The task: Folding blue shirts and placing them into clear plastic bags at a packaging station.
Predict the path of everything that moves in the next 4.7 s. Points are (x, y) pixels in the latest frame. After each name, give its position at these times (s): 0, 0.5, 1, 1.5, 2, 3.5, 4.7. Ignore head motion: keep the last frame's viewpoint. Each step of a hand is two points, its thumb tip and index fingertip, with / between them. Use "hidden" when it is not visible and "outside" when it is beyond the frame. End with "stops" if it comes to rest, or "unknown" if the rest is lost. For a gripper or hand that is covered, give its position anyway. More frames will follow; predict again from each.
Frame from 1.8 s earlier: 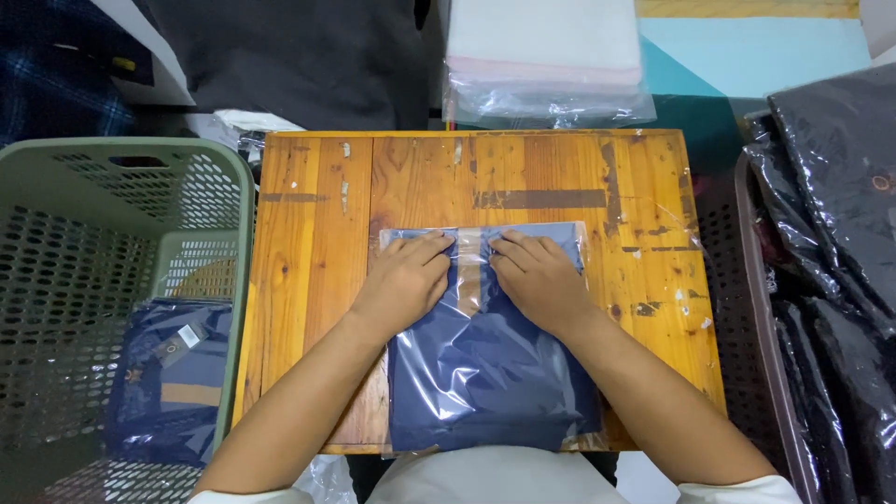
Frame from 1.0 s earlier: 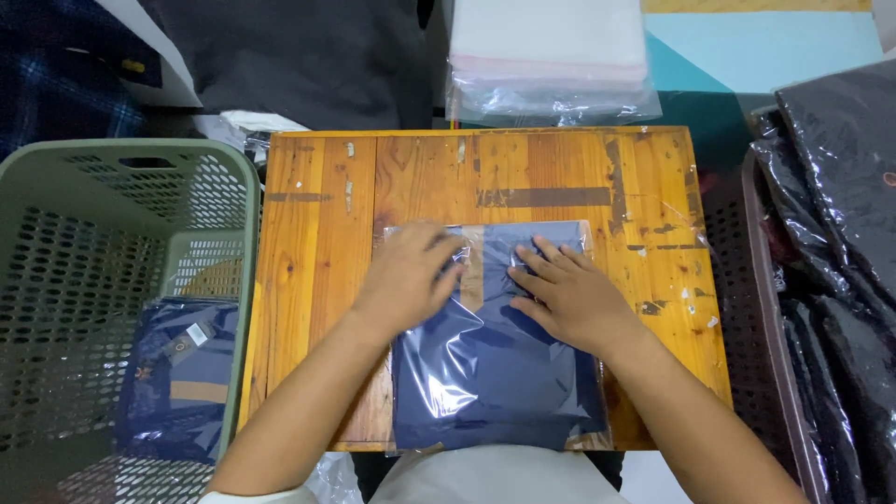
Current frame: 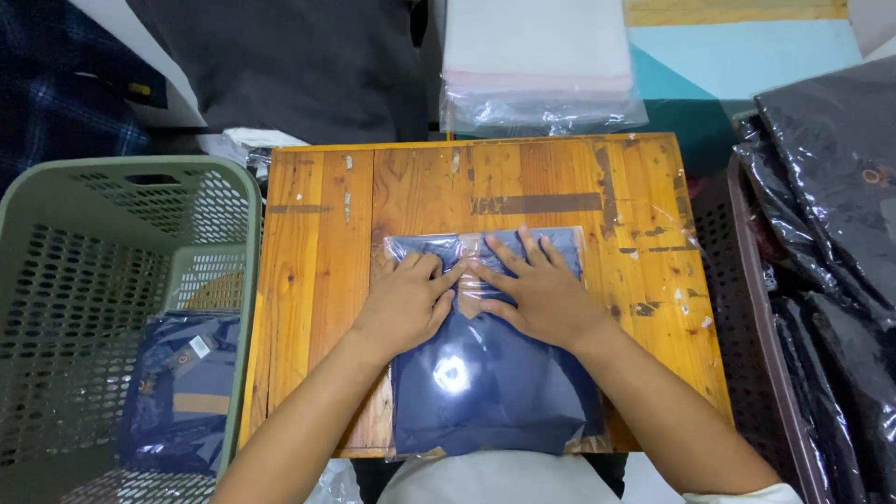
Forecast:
bagged blue shirt: (491, 343) (492, 343) (493, 342) (503, 261) (487, 301) (500, 310) (472, 300)
left hand: (451, 294)/(464, 274) (411, 283)/(415, 277) (414, 262)/(400, 242) (440, 291)/(426, 292) (555, 403)/(579, 409) (498, 277)/(494, 234) (494, 273)/(501, 216)
right hand: (477, 306)/(470, 264) (556, 293)/(554, 255) (554, 320)/(567, 308) (510, 355)/(476, 306) (571, 292)/(546, 299) (510, 276)/(516, 245) (474, 373)/(502, 270)

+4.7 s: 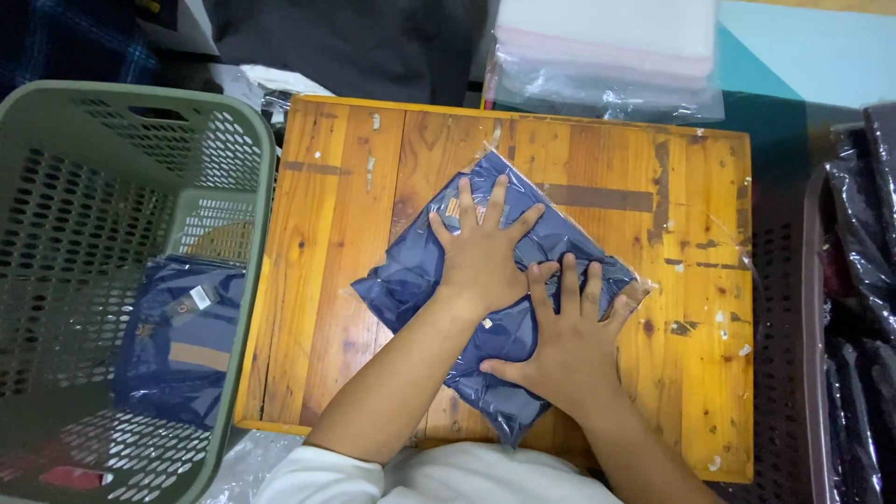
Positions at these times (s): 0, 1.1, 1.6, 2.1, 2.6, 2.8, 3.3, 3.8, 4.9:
bagged blue shirt: (497, 294) (496, 295) (495, 302) (474, 318) (377, 346) (278, 359) (134, 339) (173, 354) (153, 363)
left hand: (525, 269)/(543, 206) (539, 277)/(518, 195) (498, 240)/(484, 179) (381, 286)/(370, 275) (264, 374)/(260, 337) (138, 421)/(129, 389) outside (129, 419)/(128, 398) (223, 364)/(243, 286)
right hand: (487, 369)/(534, 266) (480, 399)/(520, 301) (525, 371)/(570, 297) (593, 322)/(631, 308) (508, 315)/(532, 289) (437, 307)/(453, 303) (164, 316)/(170, 278) (220, 325)/(239, 314) (439, 434)/(436, 368)

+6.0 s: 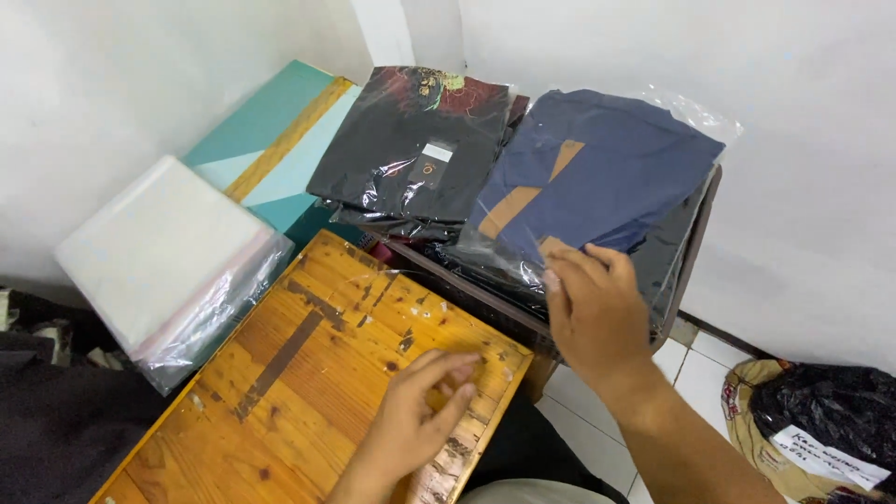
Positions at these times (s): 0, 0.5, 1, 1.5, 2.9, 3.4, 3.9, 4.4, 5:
folded blue shirt with tan trim: (599, 182) (578, 229) (457, 307) (342, 394) (318, 410) (316, 421) stops
clear plastic bag: (605, 179) (585, 218) (456, 302) (326, 396) (331, 359) (299, 389) (251, 435) outside outside
left hand: (471, 386)/(480, 353) (448, 264)/(466, 251) (361, 398)/(316, 353) outside outside outside (244, 485)/(207, 450) outside outside
right hand: (552, 274)/(549, 258) (507, 399)/(517, 354) (503, 334)/(496, 303) (381, 396)/(390, 396) (368, 270)/(367, 264) unknown

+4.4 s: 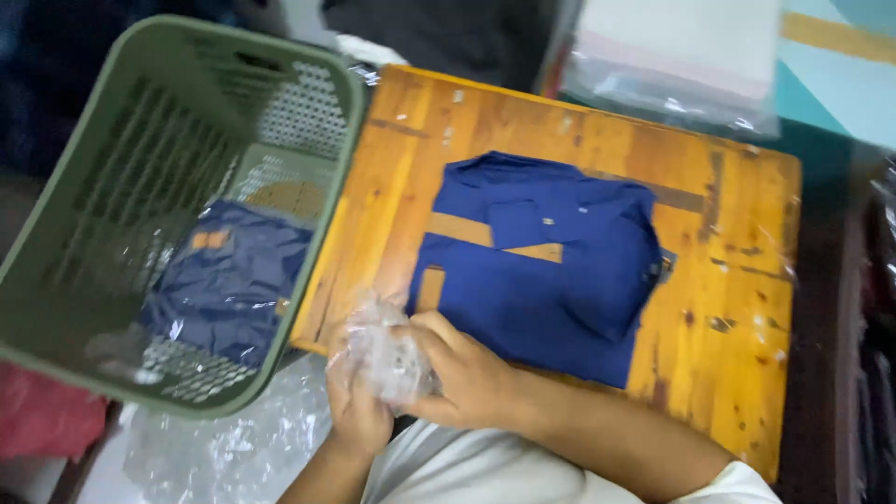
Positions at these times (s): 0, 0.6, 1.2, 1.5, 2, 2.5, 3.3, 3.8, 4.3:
folded blue shirt with tan trim: (539, 266) (539, 266) (539, 266) (539, 266) (539, 266) (536, 239) (564, 260) (566, 255) (582, 244)
clear plastic bag: (385, 357) (292, 417) (230, 410) (217, 426) hidden hidden hidden hidden hidden
left hand: (372, 366)/(380, 357) (316, 410)/(297, 387) (263, 407)/(244, 396) (250, 404)/(231, 412) (269, 436)/(279, 448) (440, 282)/(418, 247) (511, 291)/(483, 302) (464, 238)/(475, 210) (501, 285)/(498, 243)
right hand: (395, 400)/(394, 329) (296, 398)/(310, 367) (268, 422)/(273, 386) (258, 432)/(260, 402) (349, 397)/(339, 384) (639, 248)/(686, 214) (667, 212)/(715, 178) (611, 297)/(638, 255) (580, 279)/(590, 247)

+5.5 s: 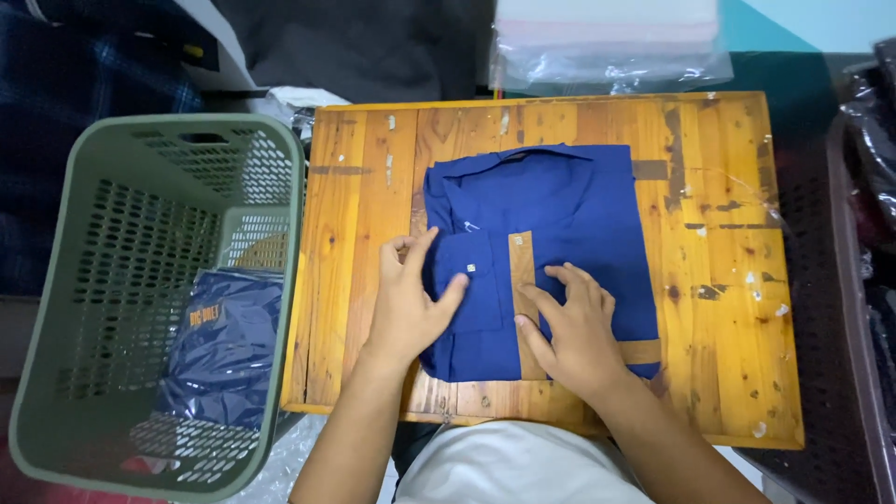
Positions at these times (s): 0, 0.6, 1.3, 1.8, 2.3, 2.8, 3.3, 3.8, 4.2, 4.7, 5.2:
dark hang tag: hidden hidden hidden hidden hidden hidden (488, 156) (494, 126) (508, 178) (521, 240) (551, 202)
left hand: (457, 279)/(438, 232) (490, 279)/(451, 232) (466, 317)/(425, 259) (467, 310)/(475, 290) (490, 319)/(487, 267) (497, 336)/(499, 280) (499, 341)/(503, 285) (500, 342)/(503, 285) (501, 341)/(504, 285) (492, 303)/(500, 273) (476, 237)/(476, 228)
right hand: (521, 316)/(521, 291) (522, 317)/(522, 290) (598, 299)/(620, 260) (590, 286)/(616, 257) (530, 175)/(528, 162) (497, 155)/(517, 152) (493, 148)/(490, 130) (501, 126)/(518, 93) (526, 152)/(521, 152) (540, 239)/(546, 223) (546, 241)/(556, 234)

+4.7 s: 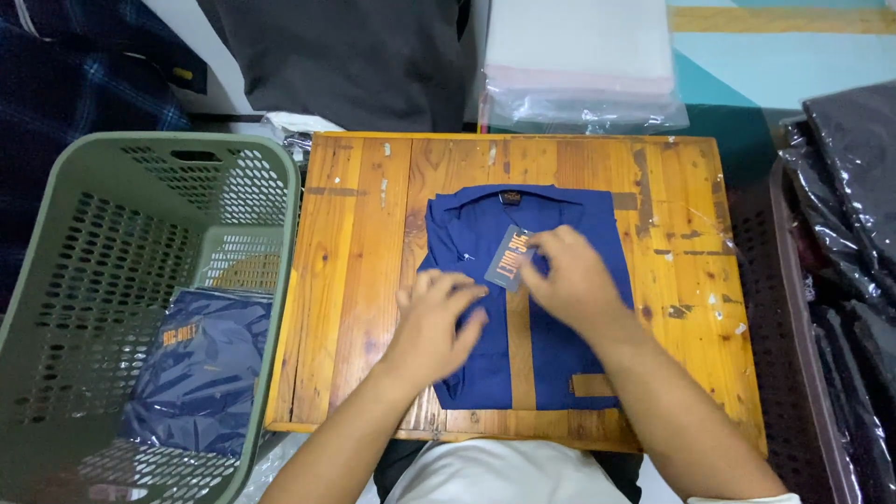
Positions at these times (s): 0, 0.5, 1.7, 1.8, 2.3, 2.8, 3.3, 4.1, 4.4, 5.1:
dark hang tag: (511, 258) (538, 223) (510, 259) (512, 261) (514, 266) (521, 265) (526, 258) (512, 231) stops
left hand: (480, 319)/(487, 291) (464, 257)/(464, 250) (464, 260)/(463, 249) (461, 261)/(464, 249) (457, 253)/(459, 259) (296, 241)/(319, 250) (521, 287)/(525, 242) (513, 252)/(512, 253) (378, 306)/(365, 315) (386, 304)/(383, 297)
right hand: (524, 260)/(529, 246) (530, 262)/(540, 256) (535, 290)/(552, 257) (517, 297)/(551, 269) (539, 288)/(560, 256) (542, 280)/(561, 267) (552, 264)/(560, 252) (583, 118)/(588, 105) (571, 104)/(582, 77) (564, 105)/(579, 86)

